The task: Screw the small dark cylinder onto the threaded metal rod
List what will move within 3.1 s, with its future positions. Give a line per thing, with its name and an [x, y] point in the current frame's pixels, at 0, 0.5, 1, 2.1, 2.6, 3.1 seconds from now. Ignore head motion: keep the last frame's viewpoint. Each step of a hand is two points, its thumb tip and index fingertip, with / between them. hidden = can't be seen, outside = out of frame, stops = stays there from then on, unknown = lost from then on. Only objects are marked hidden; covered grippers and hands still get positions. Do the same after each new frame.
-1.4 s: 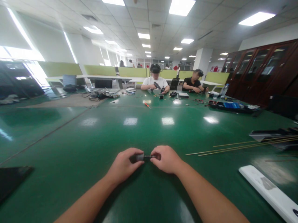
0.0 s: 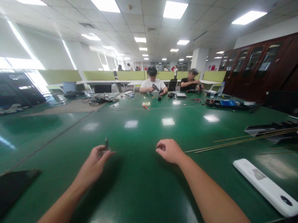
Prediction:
threaded metal rod with round base and dark cylinder: [106, 149] [88, 167] [45, 211] [45, 211] [84, 175] [107, 153]
right hand: [157, 151]/[156, 149] [157, 152]/[156, 150] [152, 160]/[149, 157] [154, 152]/[151, 150] stops

